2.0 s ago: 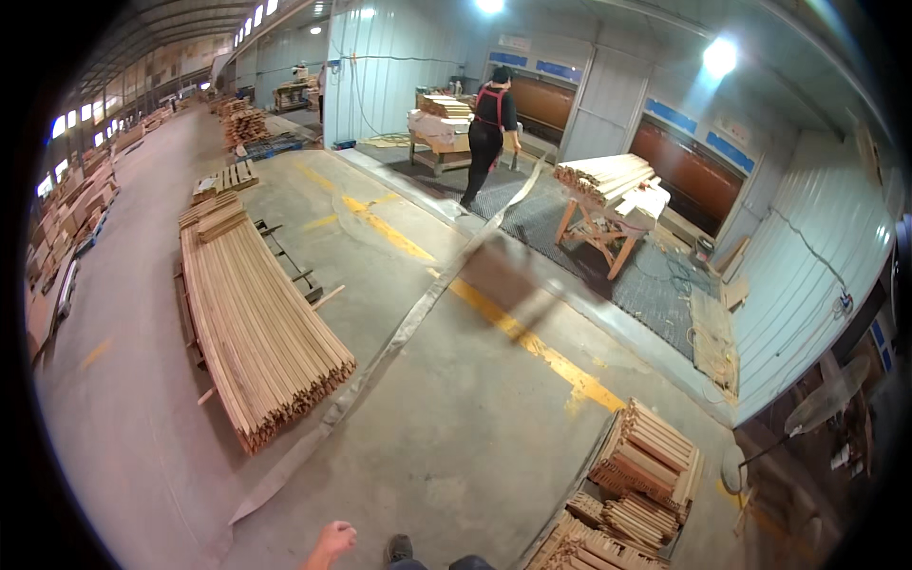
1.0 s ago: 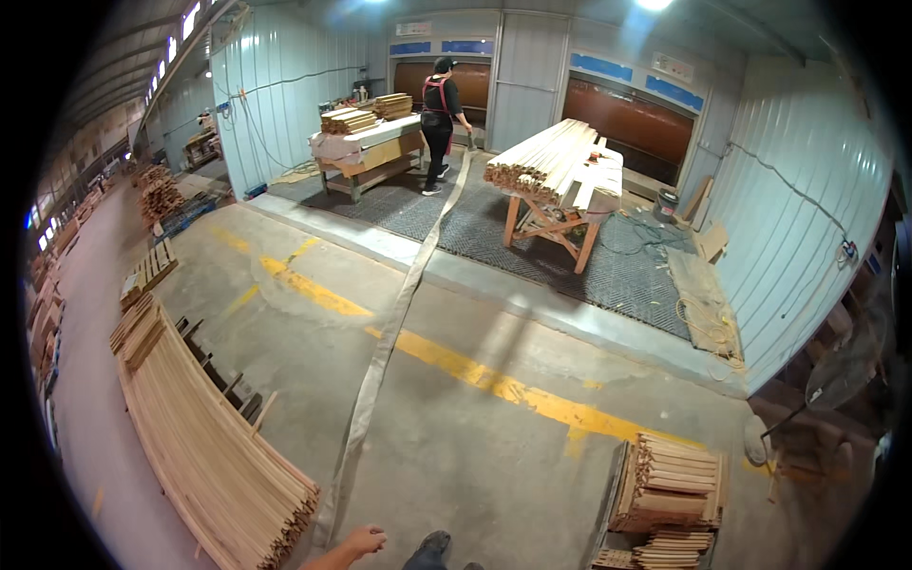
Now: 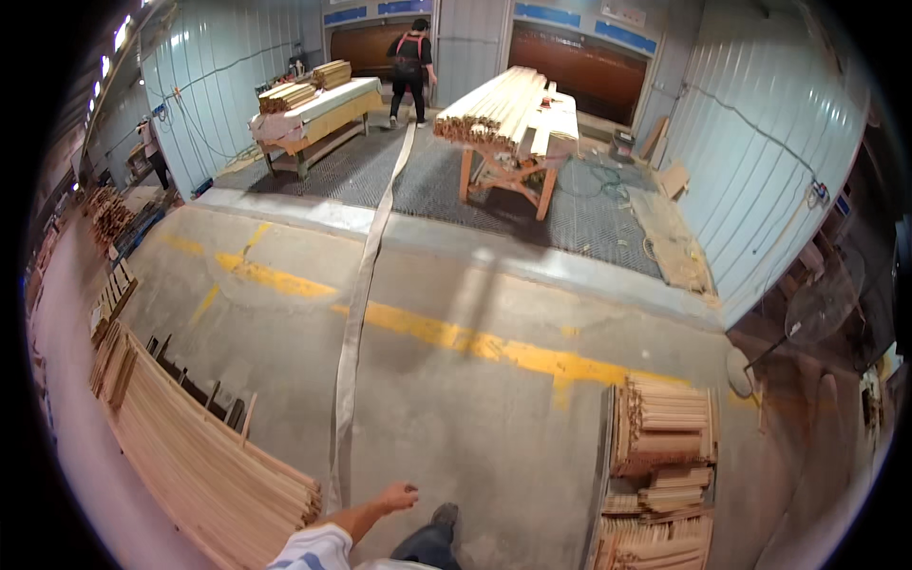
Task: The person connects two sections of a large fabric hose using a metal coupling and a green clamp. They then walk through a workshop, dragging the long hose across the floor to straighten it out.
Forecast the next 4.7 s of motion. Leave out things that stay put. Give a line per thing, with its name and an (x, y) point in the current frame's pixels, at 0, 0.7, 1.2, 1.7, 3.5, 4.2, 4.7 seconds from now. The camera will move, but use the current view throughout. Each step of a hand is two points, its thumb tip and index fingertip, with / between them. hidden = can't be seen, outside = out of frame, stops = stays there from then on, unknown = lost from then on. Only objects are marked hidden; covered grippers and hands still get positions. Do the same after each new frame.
left hand: (420, 497)/(418, 492) outside outside outside (808, 512)/(807, 512) (844, 492)/(841, 491) (847, 493)/(844, 493)

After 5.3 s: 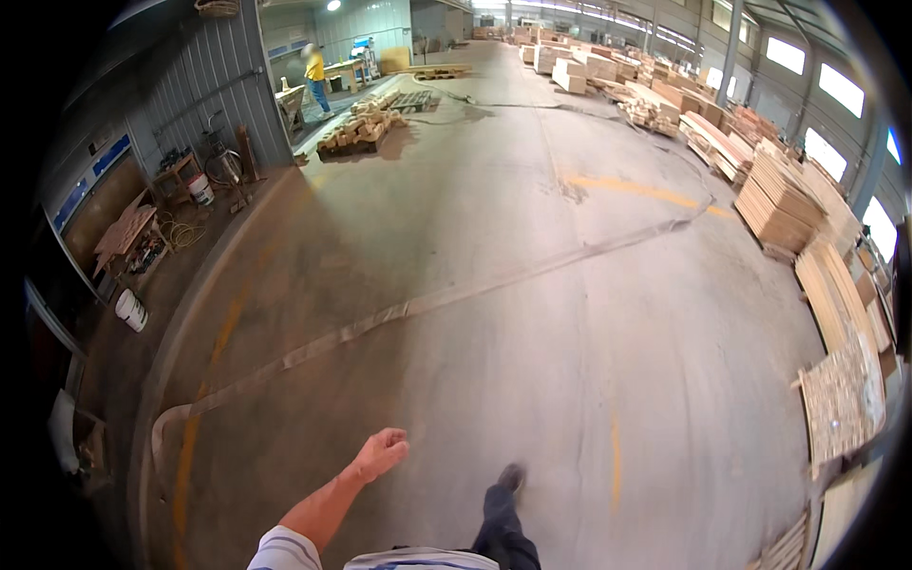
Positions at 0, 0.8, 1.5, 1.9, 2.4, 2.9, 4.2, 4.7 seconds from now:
left hand: (401, 456)/(402, 449) (506, 260)/(500, 267) (512, 217)/(505, 225) (527, 142)/(523, 148) (514, 139)/(510, 145) (512, 99)/(508, 103) (494, 96)/(494, 98) (500, 65)/(500, 68)
right hand: outside (643, 399)/(646, 401) (638, 233)/(639, 233) (613, 201)/(615, 203) (600, 148)/(601, 147) (573, 128)/(573, 129) (549, 95)/(549, 97) (539, 86)/(540, 87)

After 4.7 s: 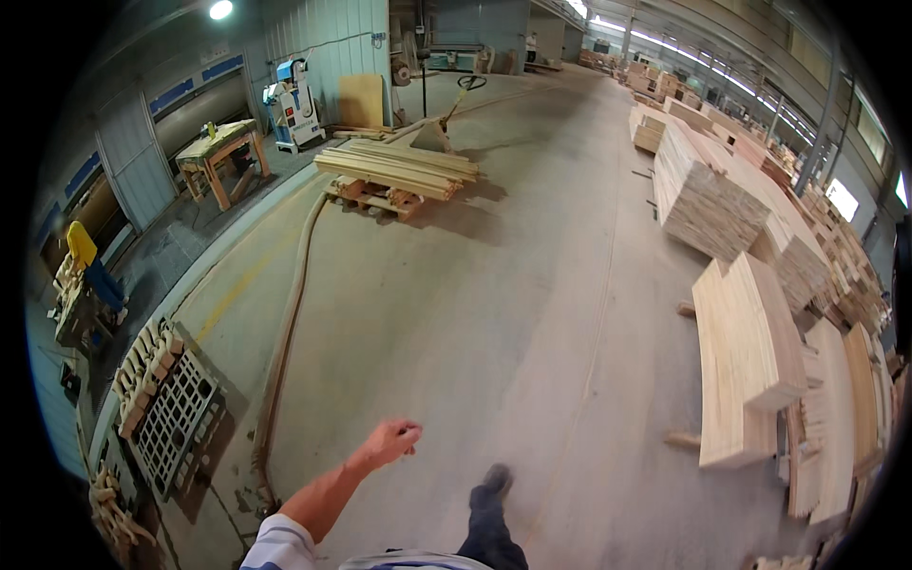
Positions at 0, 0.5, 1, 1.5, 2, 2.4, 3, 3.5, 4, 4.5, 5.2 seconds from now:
left hand: (413, 437)/(416, 437) (430, 389)/(425, 391) (523, 200)/(519, 205) (521, 211)/(519, 216) (554, 141)/(550, 145) (552, 144)/(550, 149) (564, 113)/(562, 116) (569, 101)/(568, 104) (571, 101)/(572, 103) (591, 90)/(590, 91) (596, 81)/(597, 83)
right hand: outside (633, 374)/(629, 384) (619, 329)/(619, 331) (634, 223)/(634, 225) (620, 193)/(623, 196) (623, 152)/(623, 156) (614, 139)/(615, 140) (613, 118)/(613, 120) (611, 110)/(610, 112) (612, 97)/(610, 98) (595, 85)/(593, 85)

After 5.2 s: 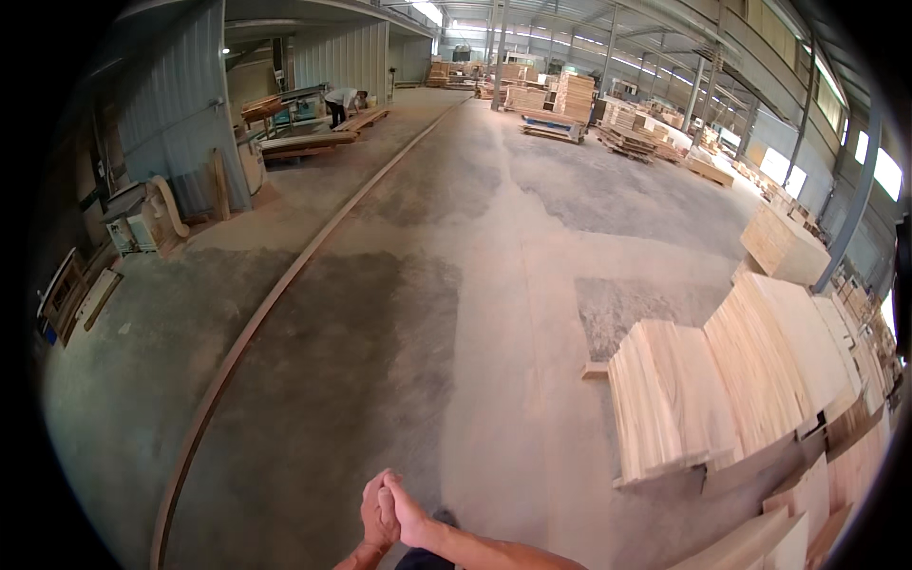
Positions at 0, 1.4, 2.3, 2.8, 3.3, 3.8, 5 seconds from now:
left hand: (383, 491)/(396, 483) (410, 205)/(410, 210) (430, 153)/(429, 158) (436, 147)/(436, 151) (439, 130)/(437, 134) (438, 124)/(438, 128) (405, 122)/(404, 124)
right hand: (387, 485)/(370, 494) (506, 261)/(507, 264) (499, 197)/(501, 200) (508, 160)/(509, 161) (497, 151)/(497, 153) (490, 132)/(491, 134) (454, 117)/(453, 119)

